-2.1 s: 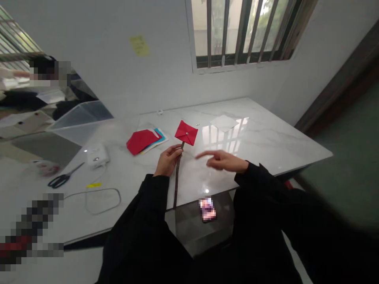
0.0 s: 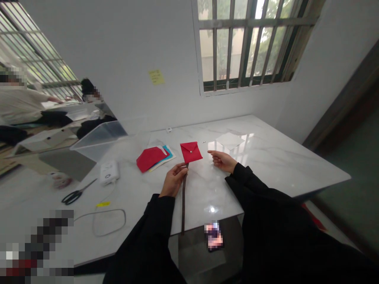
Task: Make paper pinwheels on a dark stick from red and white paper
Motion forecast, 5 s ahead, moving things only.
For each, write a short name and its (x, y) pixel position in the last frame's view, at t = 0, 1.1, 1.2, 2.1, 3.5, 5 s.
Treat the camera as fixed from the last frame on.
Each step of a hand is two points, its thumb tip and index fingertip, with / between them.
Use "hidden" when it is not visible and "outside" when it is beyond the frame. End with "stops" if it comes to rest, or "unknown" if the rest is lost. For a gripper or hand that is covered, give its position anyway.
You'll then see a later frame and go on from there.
right hand: (210, 154)/(208, 152) (212, 153)/(217, 153) (212, 153)/(216, 153) (204, 164)/(201, 166) (208, 160)/(205, 158) (204, 157)/(206, 155)

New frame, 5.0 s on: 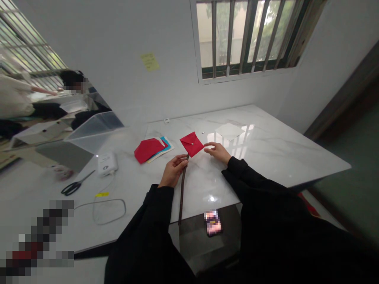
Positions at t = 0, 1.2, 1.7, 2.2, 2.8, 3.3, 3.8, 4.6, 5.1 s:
red pinwheel paper: (192, 144) (189, 135) (181, 143) (183, 146) (184, 147) (191, 148) stops
dark stick: (182, 189) (192, 175) (192, 181) (190, 181) (183, 191) (155, 192) (163, 163) (151, 182) (151, 182)
small metal pin: (192, 144) (190, 135) (180, 143) (182, 146) (184, 146) (191, 148) stops
left hand: (189, 162)/(186, 157) (183, 147)/(183, 144) (178, 143)/(178, 146) (181, 146)/(183, 146) (184, 146)/(184, 146) (174, 156)/(170, 153) (171, 146)/(168, 145) (192, 147)/(189, 145) (192, 147)/(188, 146)
right hand: (202, 148)/(204, 146) (183, 165)/(192, 172) (183, 176)/(187, 180) (187, 146)/(187, 149) (190, 147)/(191, 149) (196, 145)/(197, 148) (197, 145)/(198, 147) (197, 145)/(197, 146) (196, 144)/(197, 141)

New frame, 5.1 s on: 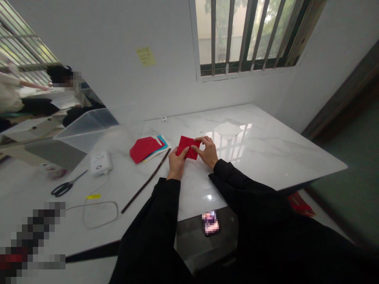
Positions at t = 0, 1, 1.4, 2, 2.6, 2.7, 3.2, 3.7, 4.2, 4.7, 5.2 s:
red pinwheel paper: (188, 148) (188, 149) (186, 149) (178, 145) (175, 146) (175, 147) (177, 147) (182, 151) (194, 151) stops
small metal pin: (189, 147) (190, 148) (192, 145) (199, 155) (197, 150) (195, 151) (202, 139) (199, 137) stops
left hand: (189, 147)/(185, 145) (189, 148)/(187, 145) (187, 146)/(184, 145) (176, 150)/(173, 145) (167, 144)/(171, 145) (167, 144)/(171, 146) (169, 146)/(171, 147) (179, 147)/(179, 148) (188, 151)/(186, 143) (190, 148)/(188, 146) (182, 145)/(182, 148)
right hand: (194, 144)/(194, 141) (191, 147)/(191, 148) (192, 144)/(192, 146) (199, 155)/(200, 156) (198, 153)/(196, 153) (196, 153)/(194, 154) (204, 142)/(201, 142) (184, 158)/(185, 152) (197, 147)/(198, 142) (200, 148)/(200, 142) (204, 141)/(205, 141)

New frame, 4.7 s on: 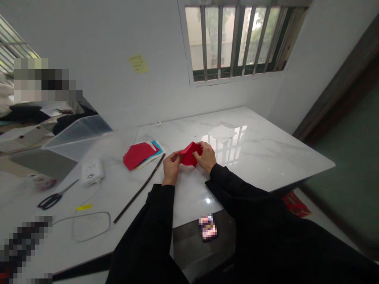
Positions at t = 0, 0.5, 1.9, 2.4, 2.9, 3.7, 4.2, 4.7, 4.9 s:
red pinwheel paper: (189, 155) (187, 153) (180, 157) (125, 131) (135, 152) (138, 155) stops
white pinwheel paper: (221, 133) (221, 133) (221, 133) (221, 133) (221, 133) (221, 133) (218, 138) (189, 152) (179, 159)
left hand: (184, 153)/(183, 151) (177, 151)/(177, 153) (173, 149)/(175, 152) (139, 139)/(134, 127) (158, 140)/(156, 137) (175, 154)/(173, 166) (174, 154)/(171, 164) (180, 154)/(177, 148) (178, 155)/(172, 151)
right hand: (196, 152)/(195, 147) (199, 145)/(200, 146) (191, 152)/(189, 148) (194, 152)/(191, 151) (195, 150)/(193, 150) (220, 142)/(220, 137) (222, 141)/(220, 141) (203, 146)/(204, 146) (200, 144)/(198, 149)

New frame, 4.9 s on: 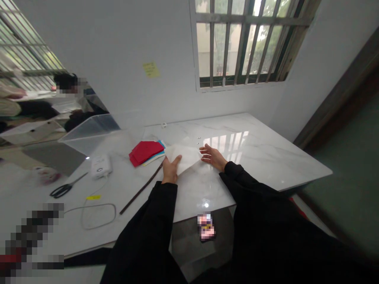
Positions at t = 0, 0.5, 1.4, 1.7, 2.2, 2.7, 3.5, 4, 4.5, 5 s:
white pinwheel paper: (184, 158) (188, 160) (192, 159) stops
left hand: (182, 154)/(176, 150) (183, 157)/(176, 153) (187, 155)/(186, 154) (183, 154)/(181, 152) (188, 156)/(185, 154) (188, 155)/(188, 156) stops
right hand: (203, 145)/(201, 150) (198, 151)/(199, 152) (199, 149)/(204, 152) (205, 140)/(201, 149) (196, 153)/(197, 155) (197, 151)/(199, 155) (194, 154)/(198, 157) stops

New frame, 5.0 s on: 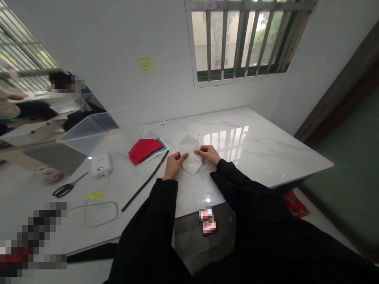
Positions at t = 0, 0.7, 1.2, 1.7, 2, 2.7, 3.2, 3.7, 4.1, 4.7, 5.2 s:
right hand: (194, 151)/(199, 154) (193, 151)/(200, 154) (193, 151)/(200, 154) (192, 155)/(193, 155) (191, 155)/(194, 157) (191, 157)/(193, 159) (192, 156)/(194, 157) (193, 152)/(196, 154) stops

